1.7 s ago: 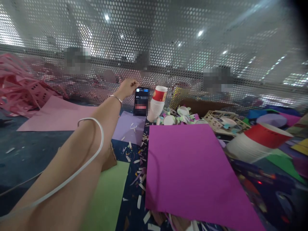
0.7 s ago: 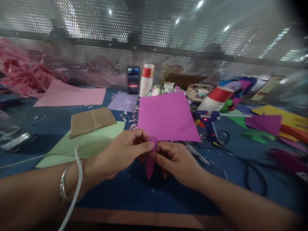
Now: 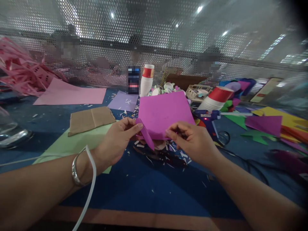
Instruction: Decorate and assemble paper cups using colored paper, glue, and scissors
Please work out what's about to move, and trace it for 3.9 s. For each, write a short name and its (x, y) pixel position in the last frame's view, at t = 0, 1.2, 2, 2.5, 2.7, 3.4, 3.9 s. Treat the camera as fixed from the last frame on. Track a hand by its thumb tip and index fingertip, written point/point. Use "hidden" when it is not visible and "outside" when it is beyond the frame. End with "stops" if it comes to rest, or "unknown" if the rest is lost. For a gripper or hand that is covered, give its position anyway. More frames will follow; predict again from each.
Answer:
large magenta paper sheet: (165, 116) (114, 107) (97, 121) stops
magenta paper strip: (145, 134) (153, 176) (142, 131) (142, 130) (142, 131) (143, 130) (146, 133)
dark-handled scissors: (164, 158) (164, 158) (164, 158) (164, 158) (164, 158) (165, 158) (174, 140)
left hand: (144, 124)/(138, 129) (160, 165)/(153, 164) (138, 118)/(134, 123) (139, 118)/(135, 123) (139, 119)/(136, 123) (140, 119)/(135, 122) (143, 122)/(140, 125)
right hand: (165, 132)/(169, 137) (132, 113)/(132, 115) (165, 155)/(168, 155) (172, 159)/(173, 160) (173, 160)/(171, 162) (170, 161)/(169, 163) (171, 130)/(172, 138)

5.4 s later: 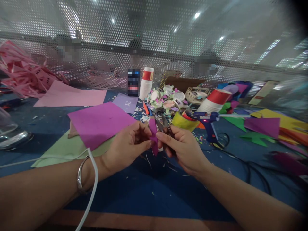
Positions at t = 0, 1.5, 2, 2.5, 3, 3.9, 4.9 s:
magenta paper strip: (154, 136) (150, 137) (150, 138) (151, 140) (143, 144) (148, 152) (155, 160)
dark-handled scissors: (167, 130) (159, 141) (159, 142) (159, 144) (165, 139) (174, 136) (176, 153)
left hand: (155, 142)/(150, 136) (150, 143)/(155, 125) (152, 144)/(157, 126) (153, 146)/(158, 127) (148, 139)/(148, 121) (142, 153)/(143, 155) (150, 167)/(157, 160)
right hand: (156, 132)/(161, 141) (153, 140)/(156, 150) (154, 142)/(155, 151) (154, 143)/(158, 153) (161, 133)/(161, 144) (161, 136)/(163, 144) (172, 157)/(181, 158)

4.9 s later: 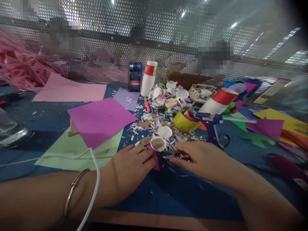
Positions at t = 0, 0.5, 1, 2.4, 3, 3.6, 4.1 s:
dark-handled scissors: (176, 155) (179, 154) (181, 158) (178, 159) (176, 160) (166, 158) (166, 158)
left hand: (150, 167)/(156, 160) (153, 166)/(155, 162) (149, 142)/(153, 138) (146, 130)/(145, 132) (139, 131)/(144, 132) (148, 152)/(148, 149) (149, 159)/(151, 163)
right hand: (171, 158)/(181, 159) (172, 156)/(182, 156) (174, 162)/(181, 161) (173, 162)/(181, 162) (176, 159)/(184, 160) (203, 134)/(212, 140) (190, 146)/(192, 147)

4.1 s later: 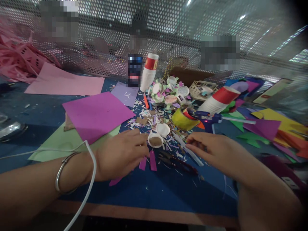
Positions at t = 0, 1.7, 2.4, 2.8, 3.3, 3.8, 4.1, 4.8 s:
white pen: (189, 150) (184, 155) (188, 177) (185, 176) (180, 174) (182, 177) (185, 178) (182, 178)
left hand: (145, 156)/(147, 160) (150, 189)/(157, 176) (154, 189)/(157, 182) (154, 190)/(155, 184) (155, 190)/(154, 184) (155, 190)/(155, 184) (157, 189)/(156, 183) (157, 191)/(156, 184)
right hand: (187, 144)/(189, 145) (192, 151)/(180, 152) (173, 167)/(171, 166) (172, 167)/(169, 166) (170, 164)/(167, 167) (169, 165)/(167, 168) (171, 166)/(170, 169) (169, 166)/(167, 169)

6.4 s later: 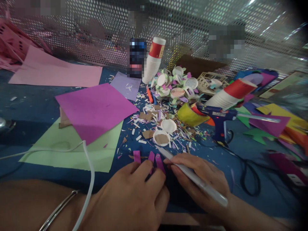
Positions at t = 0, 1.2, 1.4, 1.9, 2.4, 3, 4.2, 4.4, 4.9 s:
white pen: (193, 176) (191, 181) (189, 180) (186, 179) (187, 179) (189, 182) (202, 173) (196, 172) (196, 150)
left hand: (164, 194)/(160, 189) (160, 196)/(159, 192) (159, 193)/(158, 190) (159, 195)/(158, 188) (161, 196)/(159, 190) (161, 196)/(159, 191) (163, 199)/(159, 189) (162, 199)/(159, 186) (159, 195)/(160, 180)
right hand: (177, 165)/(171, 162) (178, 171)/(173, 172) (176, 172)/(171, 171) (175, 171)/(168, 170) (175, 171)/(169, 171) (177, 170)/(172, 173) (185, 162)/(182, 159) (184, 162)/(178, 157) (208, 156)/(186, 145)

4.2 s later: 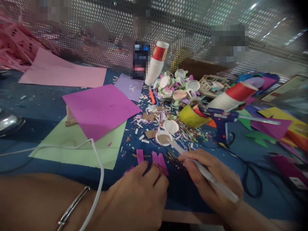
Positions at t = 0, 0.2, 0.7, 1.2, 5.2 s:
white pen: (204, 171) (200, 172) (199, 151) (195, 151) (218, 163)
left hand: (166, 196)/(162, 187) (165, 196)/(162, 184) (162, 192)/(162, 179) (165, 196)/(165, 185) unknown
right hand: (188, 161)/(185, 157) (187, 161)/(181, 156) (210, 156)/(188, 146) (212, 160)/(189, 153) (166, 159)/(166, 163)

